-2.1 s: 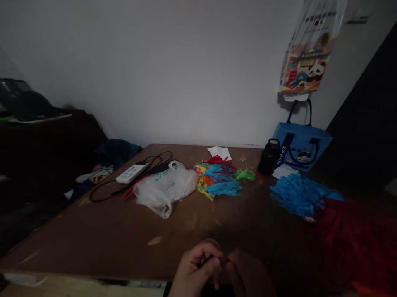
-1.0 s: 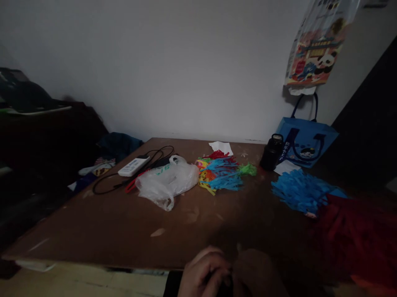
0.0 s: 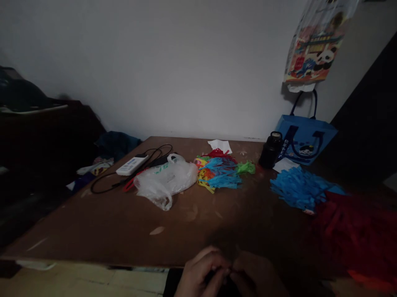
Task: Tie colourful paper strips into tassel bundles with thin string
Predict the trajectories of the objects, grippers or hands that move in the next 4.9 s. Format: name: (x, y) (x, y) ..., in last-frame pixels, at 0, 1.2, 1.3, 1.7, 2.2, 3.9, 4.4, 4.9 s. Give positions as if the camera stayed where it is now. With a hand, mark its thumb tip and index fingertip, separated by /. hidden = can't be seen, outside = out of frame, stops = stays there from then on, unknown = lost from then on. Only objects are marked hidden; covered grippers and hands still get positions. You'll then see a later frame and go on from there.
pile of yellow paper strips: (202, 176) (202, 176) (202, 176) (202, 176) (202, 176) (202, 176) (201, 170) (201, 165)
left hand: (225, 267)/(228, 277) (225, 267)/(226, 274) (224, 269)/(225, 280) (225, 264)/(224, 273) (225, 262)/(226, 263) unknown
right hand: (234, 269)/(233, 277) (238, 270)/(235, 277) (235, 274)/(236, 281) (237, 277)/(231, 267) (240, 270)/(235, 270) unknown

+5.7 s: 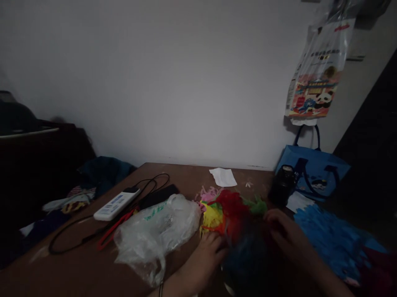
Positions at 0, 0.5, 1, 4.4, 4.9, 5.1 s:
pile of blue paper strips: (244, 260) hidden hidden (285, 296) stops
pile of dark red paper strips: (230, 200) (237, 223) (238, 205) (257, 215) stops
pile of orange paper strips: (231, 224) (231, 251) (241, 251) stops
pile of yellow paper strips: (212, 216) (213, 236) (222, 215) stops
left hand: (223, 259)/(230, 257) outside/(240, 283) outside unknown
right hand: (273, 231)/(266, 227) (225, 210)/(224, 207) (238, 196)/(235, 195) (257, 221)/(255, 219) (247, 201)/(248, 199) (251, 201)/(250, 198)

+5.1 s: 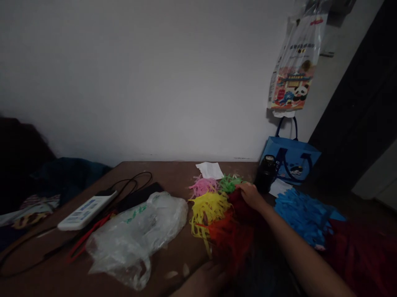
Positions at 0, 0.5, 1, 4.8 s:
pile of orange paper strips: (230, 238) (229, 235) (229, 242) (250, 229)
right hand: (237, 192)/(236, 190) (245, 220)/(235, 224) (257, 259)/(245, 270) unknown

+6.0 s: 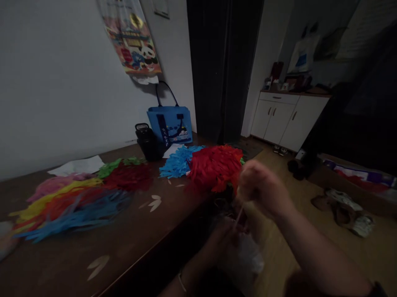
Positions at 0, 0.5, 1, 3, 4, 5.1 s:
clear bag of white strings: (239, 252) (232, 257) (227, 261) (223, 251) hidden hidden
thin white string: (239, 216) (288, 197) hidden hidden (28, 281) (90, 218)
right hand: (246, 173)/(248, 178) (348, 145)/(353, 150) (224, 249)/(228, 255) unknown

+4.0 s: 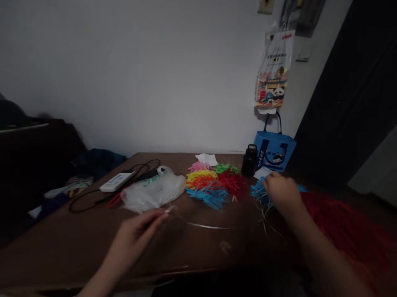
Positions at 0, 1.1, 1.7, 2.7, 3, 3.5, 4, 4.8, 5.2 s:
bundle of green paper strips: (226, 169) (226, 169) (221, 159) (213, 246) (217, 252) (216, 255) (216, 255) (208, 258) (215, 257)
thin white string: (214, 227) (218, 198) (224, 202) (224, 215) (219, 219) (216, 226) stops
left hand: (170, 217)/(169, 217) (208, 185)/(209, 189) (220, 156)/(220, 153) (213, 219)/(215, 223) (215, 228)/(217, 230) (215, 231)/(214, 236) (214, 236)/(213, 240) (207, 233)/(209, 231) (212, 238)/(212, 240)
right hand: (256, 181)/(260, 190) (226, 204)/(228, 215) (230, 204)/(228, 206) (226, 206)/(221, 207) (216, 222)/(216, 226) (216, 227)/(212, 227) (216, 228)/(212, 230) (219, 230)/(217, 233) (226, 231)/(221, 233)

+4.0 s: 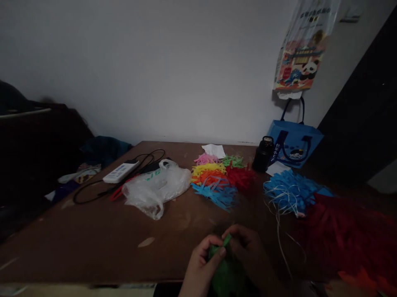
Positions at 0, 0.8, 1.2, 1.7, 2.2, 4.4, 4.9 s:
pile of yellow paper strips: (207, 169) (207, 169) (207, 169) (207, 169) (207, 169) (215, 165) (220, 174)
bundle of green paper strips: (226, 269) (217, 270) (224, 272) (220, 272) (221, 272) (282, 219) (282, 219)
thin white string: (226, 235) (226, 233) (225, 234) (226, 245) (223, 243) (224, 202) (254, 184)
left hand: (224, 250)/(222, 251) (216, 244)/(217, 239) (222, 254)/(221, 254) (218, 249)/(217, 247) (224, 254)/(224, 255) (213, 157)/(211, 153) (213, 190)/(222, 185)
right hand: (227, 241)/(222, 241) (230, 242)/(227, 243) (238, 243)/(232, 243) (231, 254)/(231, 266) (227, 250)/(226, 252) (230, 207)/(228, 218) (245, 189)/(240, 192)

